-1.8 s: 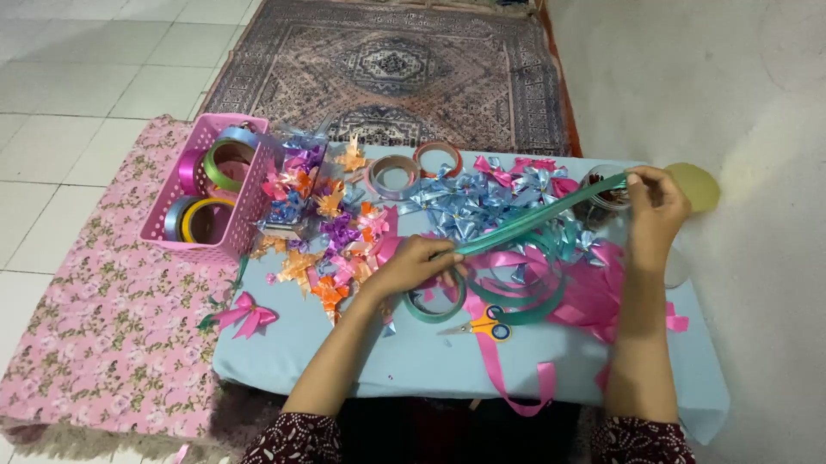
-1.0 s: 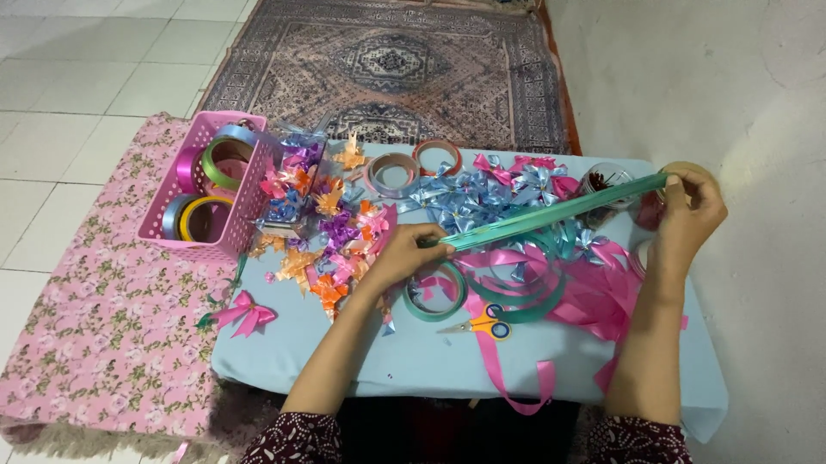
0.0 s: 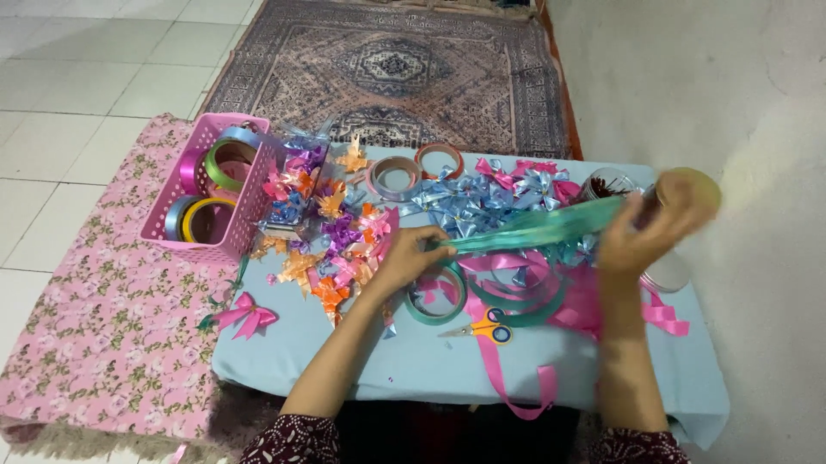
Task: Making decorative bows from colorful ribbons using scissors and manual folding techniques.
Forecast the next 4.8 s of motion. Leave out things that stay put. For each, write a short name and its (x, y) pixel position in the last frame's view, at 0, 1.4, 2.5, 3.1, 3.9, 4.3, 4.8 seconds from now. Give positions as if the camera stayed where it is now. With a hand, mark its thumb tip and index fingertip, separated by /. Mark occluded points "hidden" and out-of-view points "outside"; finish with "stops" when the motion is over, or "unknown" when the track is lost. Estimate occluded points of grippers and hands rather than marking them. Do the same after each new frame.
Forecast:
yellow-handled scissors: (484, 329) (484, 329) (467, 327) (477, 319) (478, 287) (476, 277) (475, 278)
teal satin ribbon: (539, 228) (524, 249) (519, 233) stops
right hand: (638, 194)/(671, 177) (478, 248)/(474, 250) (487, 337)/(469, 319) (500, 333)/(481, 313) (474, 308)/(469, 277) (474, 301)/(473, 272) (474, 302)/(474, 271)

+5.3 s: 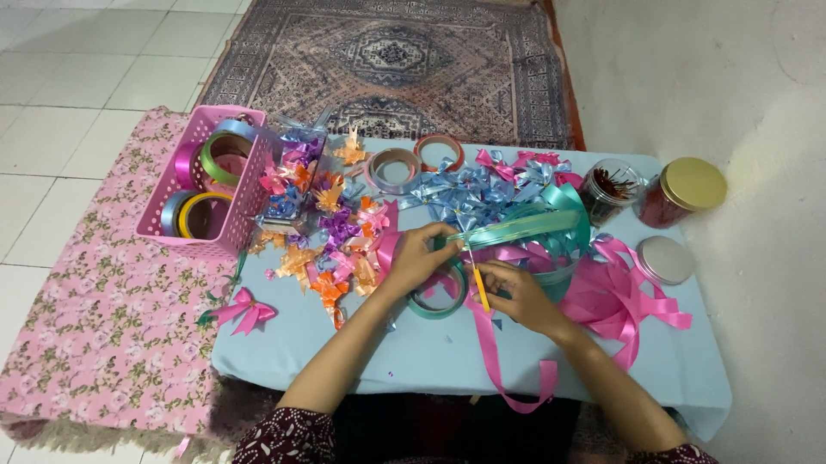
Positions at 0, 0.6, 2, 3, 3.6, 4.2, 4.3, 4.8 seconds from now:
yellow-handled scissors: (476, 275) (477, 273) (494, 294) stops
teal satin ribbon: (521, 228) (454, 244) (464, 269) (445, 257) (481, 250) (465, 337) (461, 410) (452, 309)
left hand: (457, 248)/(460, 241) (457, 247)/(458, 239) (467, 240)/(468, 250) (446, 223)/(454, 223) (481, 273)/(482, 278) (458, 232)/(469, 238) (460, 235)/(471, 240) (452, 237)/(474, 239)
right hand: (474, 300)/(472, 268) (475, 298)/(472, 269) (494, 243)/(494, 239) (455, 261)/(472, 255) (473, 235)/(472, 233) (552, 312)/(540, 305) (525, 300)/(523, 292) (461, 241)/(455, 236)

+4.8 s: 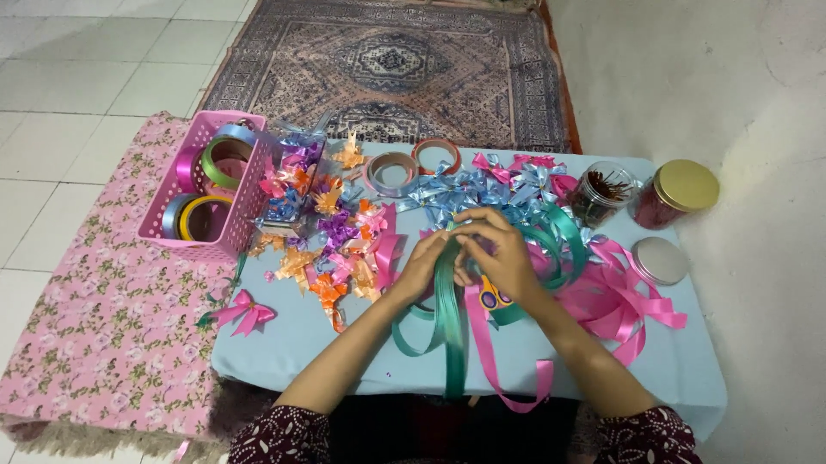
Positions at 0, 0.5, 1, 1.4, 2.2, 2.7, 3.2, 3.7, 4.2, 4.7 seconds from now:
teal satin ribbon: (450, 309) (441, 316) (437, 316) (438, 322) (532, 216) (543, 211) (553, 210) (556, 209) (556, 210) (552, 229)
left hand: (449, 238)/(471, 240) (464, 253)/(479, 248) (462, 245)/(473, 251) (462, 247)/(473, 255) (457, 261)/(468, 262) (446, 250)/(446, 254) (449, 250)/(449, 249) (445, 248)/(444, 245) (446, 249)/(445, 246) (455, 263)/(455, 255)
right hand: (458, 242)/(452, 238) (462, 244)/(461, 223) (467, 240)/(457, 226) (469, 239)/(459, 229) (615, 173)/(611, 166) (659, 175)/(657, 169) (671, 175)/(667, 169) (675, 176)/(672, 168) (675, 177)/(671, 167) (467, 248)/(468, 236)

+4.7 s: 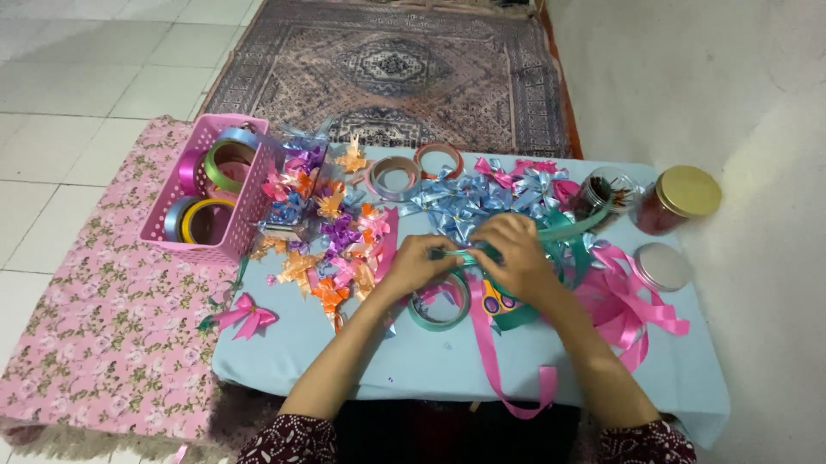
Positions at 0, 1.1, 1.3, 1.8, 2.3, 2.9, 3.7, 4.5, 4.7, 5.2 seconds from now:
yellow-handled scissors: (494, 296) (494, 296) (494, 296) (494, 296) (493, 298) (490, 292) (477, 289) (473, 281) stops
teal satin ribbon: (555, 233) (545, 237) (515, 240) (514, 236) stops
left hand: (457, 266)/(458, 258) (458, 261)/(458, 255) (456, 255)/(457, 249) stops
right hand: (470, 252)/(471, 240) (485, 248)/(482, 239) (488, 288)/(490, 282) (492, 305)/(497, 281) (500, 292)/(506, 287) (495, 303)/(498, 289) (483, 307)/(471, 281) (475, 303)/(470, 273) stops

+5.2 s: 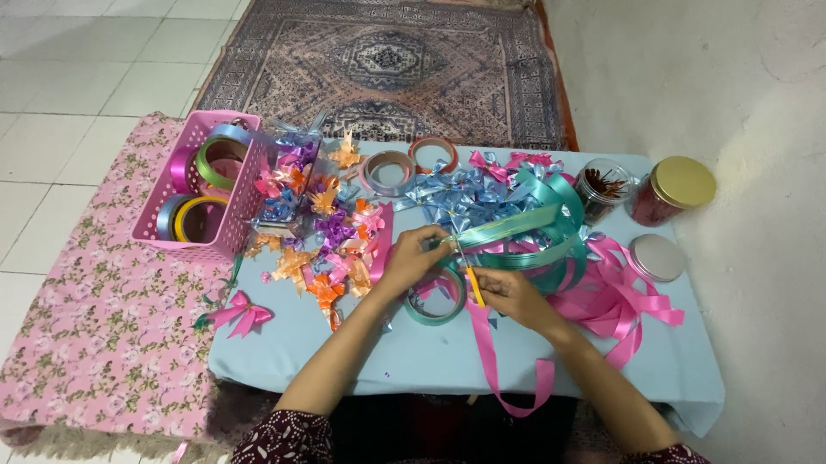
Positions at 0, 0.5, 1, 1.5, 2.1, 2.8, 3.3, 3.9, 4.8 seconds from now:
yellow-handled scissors: (471, 276) (473, 273) (487, 299) (504, 295) (503, 304) stops
teal satin ribbon: (508, 226) (449, 246) (451, 251) (434, 252) (468, 232) (483, 272) (456, 277) (419, 269) (435, 289)
left hand: (451, 249)/(452, 245) (453, 253)/(454, 247) (432, 238)/(440, 237) (428, 238)/(431, 231) (444, 233)/(452, 219) (475, 271)/(473, 258) (455, 240)/(459, 228) (431, 221)/(440, 217) (452, 237)/(461, 239)
right hand: (473, 298)/(466, 268) (479, 293)/(473, 265) (500, 308)/(489, 294) (518, 309)/(520, 299) (499, 294)/(495, 296) (473, 273)/(472, 281) (495, 249)/(491, 246) (498, 232)/(492, 230) (448, 260)/(456, 252)

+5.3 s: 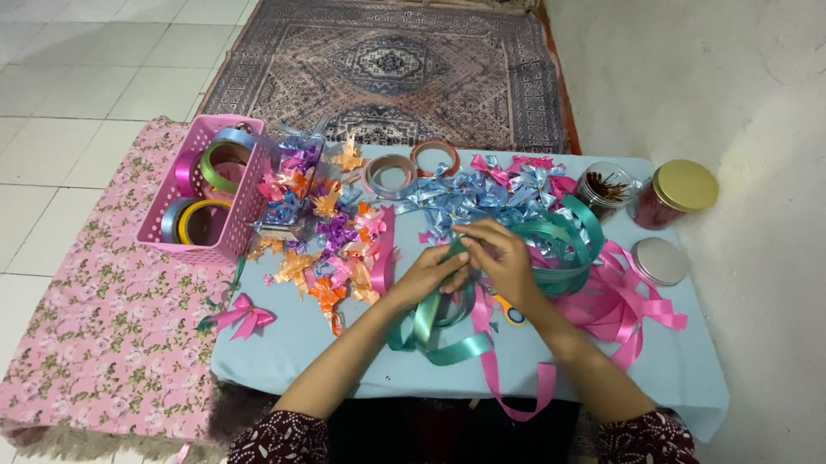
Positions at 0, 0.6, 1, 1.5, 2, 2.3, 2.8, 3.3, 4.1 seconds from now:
teal satin ribbon: (429, 309) (430, 313) (430, 312) (429, 312) (502, 231) (522, 221) (549, 215) (554, 215) (556, 216)
left hand: (468, 253)/(470, 267) (462, 252)/(469, 261) (461, 253)/(471, 261) (463, 254)/(475, 259) (463, 267)/(469, 275) (452, 261)/(461, 267) (443, 253)/(444, 258) (441, 251)/(440, 251) (444, 252)/(444, 249)
right hand: (463, 243)/(453, 229) (464, 244)/(452, 227) (462, 249)/(454, 236) (466, 245)/(457, 240) (565, 193)/(558, 189) (608, 181)/(605, 176) (667, 181)/(666, 175) (675, 183)/(672, 178) (678, 183)/(681, 165)

